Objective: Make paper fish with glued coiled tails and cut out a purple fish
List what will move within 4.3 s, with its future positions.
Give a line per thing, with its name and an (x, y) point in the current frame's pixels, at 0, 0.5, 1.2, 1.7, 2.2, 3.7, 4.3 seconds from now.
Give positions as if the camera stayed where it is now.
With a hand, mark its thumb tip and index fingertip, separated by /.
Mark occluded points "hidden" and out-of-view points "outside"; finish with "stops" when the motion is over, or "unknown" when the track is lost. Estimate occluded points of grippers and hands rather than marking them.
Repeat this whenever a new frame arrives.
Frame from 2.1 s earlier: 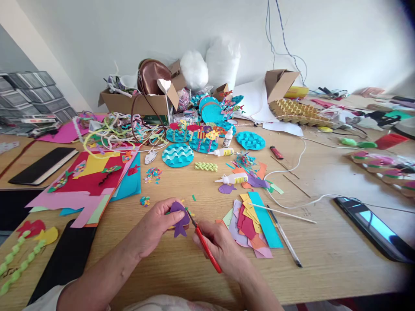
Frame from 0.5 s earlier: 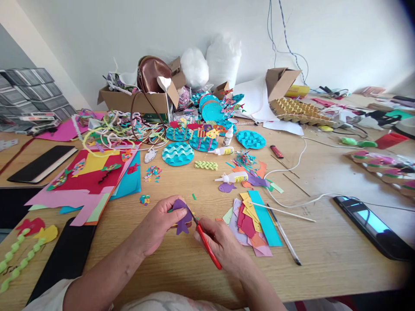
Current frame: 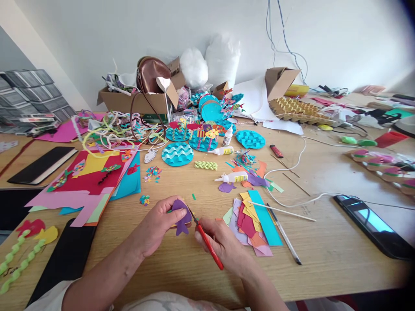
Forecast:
purple paper fish: (182, 216) (182, 218) (185, 220) (188, 216) (189, 213) (176, 200) (180, 201)
red-handled scissors: (204, 237) (203, 238) (211, 210) (208, 203) (203, 206) (198, 235) (202, 234)
left hand: (190, 211)/(188, 215) (192, 214)/(189, 218) (195, 223)/(190, 226) (190, 216)/(188, 214) (187, 211)/(188, 205) (187, 200)/(180, 196) (191, 202)/(184, 202)
right hand: (195, 233)/(206, 245) (194, 234)/(208, 245) (194, 220)/(200, 213) (198, 213)/(199, 206) (197, 215)/(200, 209) (192, 225)/(202, 238) (193, 225)/(202, 240)

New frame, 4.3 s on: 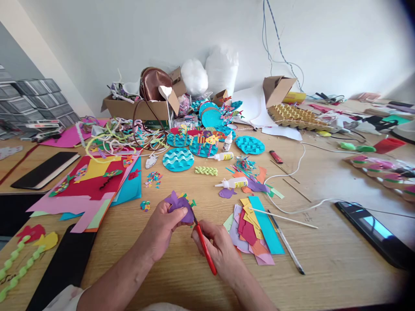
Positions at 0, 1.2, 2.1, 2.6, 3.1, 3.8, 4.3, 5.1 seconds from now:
purple paper fish: (180, 207) (180, 209) (183, 213) (183, 213) (184, 217) (183, 219) (181, 226) (181, 226)
red-handled scissors: (202, 241) (202, 242) (204, 243) (204, 242) (205, 244) (206, 246) (208, 252) (211, 254)
left hand: (192, 208)/(184, 208) (189, 210)/(184, 203) (192, 217)/(190, 214) (191, 217)/(189, 215) (193, 224)/(194, 223) (193, 226)/(195, 224) (188, 233)/(191, 227) (189, 226)/(189, 228)
right hand: (193, 231)/(203, 247) (192, 237)/(205, 251) (192, 237)/(201, 251) (193, 238)/(204, 252) (195, 237)/(201, 254) (195, 239)/(206, 256) (196, 245)/(211, 262) (200, 249)/(218, 264)

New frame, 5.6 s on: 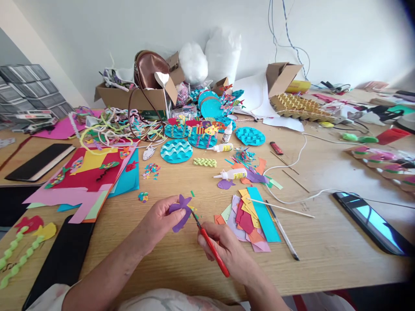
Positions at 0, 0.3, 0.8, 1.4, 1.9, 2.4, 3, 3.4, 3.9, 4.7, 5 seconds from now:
red-handled scissors: (208, 241) (208, 241) (209, 243) (210, 242) (209, 243) (210, 245) (210, 245) (211, 245) (210, 244) (211, 245) (219, 220)
left hand: (188, 210)/(186, 215) (188, 212)/(186, 216) (189, 214)/(188, 220) (190, 214)/(189, 219) (188, 219)/(188, 223) (190, 218)/(188, 222) (190, 219)/(189, 223) (190, 219)/(189, 223) (190, 219)/(190, 223) (186, 213)/(187, 218) (183, 212)/(182, 214)
right hand: (197, 235)/(209, 251) (198, 236)/(210, 250) (200, 238)/(212, 255) (198, 239)/(213, 254) (199, 241)/(217, 255) (198, 242)/(214, 254) (198, 241)/(213, 256) (197, 240)/(212, 257) (197, 243)/(215, 255) (200, 244)/(214, 258) (202, 227)/(210, 227)

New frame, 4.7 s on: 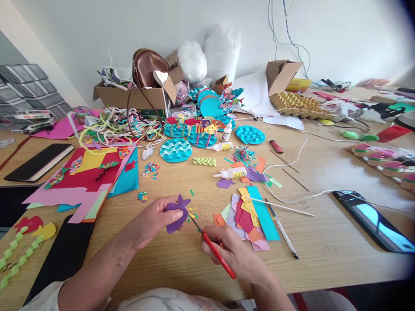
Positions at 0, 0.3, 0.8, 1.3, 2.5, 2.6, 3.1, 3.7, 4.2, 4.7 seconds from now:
purple paper fish: (177, 213) (174, 210) (180, 214) (175, 204) (182, 205) (179, 202) (175, 197) (161, 195) (172, 198) (175, 198)
red-handled scissors: (210, 244) (218, 219) (203, 198) (205, 200) (209, 193) (213, 192) (204, 193) (209, 222) (219, 231) (217, 228)
left hand: (185, 212)/(186, 218) (182, 212)/(181, 214) (183, 219)/(184, 218) (180, 199)/(179, 203) (183, 202)/(178, 202) (179, 200)/(175, 200) (176, 191)/(174, 182) (172, 197)/(171, 202) (181, 205)/(182, 208) (181, 206)/(180, 212)
right hand: (200, 244)/(214, 257) (201, 226)/(209, 226) (189, 211)/(194, 204) (187, 208)/(195, 201) (190, 200)/(199, 193) (194, 197)/(200, 193) (187, 201)/(194, 194) (195, 220)/(205, 235) (204, 235)/(222, 245) (204, 235)/(223, 244)

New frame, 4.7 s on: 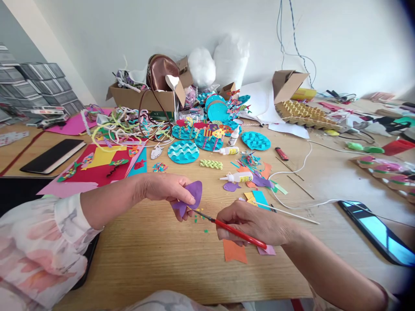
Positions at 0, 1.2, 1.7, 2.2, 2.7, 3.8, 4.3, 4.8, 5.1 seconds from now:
red-handled scissors: (229, 228) (225, 231) (224, 231) (223, 231) (222, 231) (221, 229) stops
right hand: (216, 233)/(234, 243) (210, 235)/(227, 248) (208, 234)/(223, 248) (209, 232)/(223, 247) (214, 235)/(225, 246) (209, 235)/(219, 246) stops

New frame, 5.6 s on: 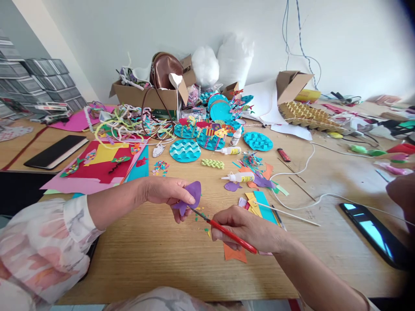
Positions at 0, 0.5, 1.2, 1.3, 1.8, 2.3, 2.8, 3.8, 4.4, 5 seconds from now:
left hand: (196, 204)/(193, 209) (196, 205)/(193, 209) (198, 202)/(194, 205) (199, 202)/(194, 204) (199, 202)/(194, 205) (199, 201)/(195, 204) (200, 201)/(196, 203) (202, 201)/(196, 202) (203, 201)/(196, 203) (200, 194)/(192, 199)

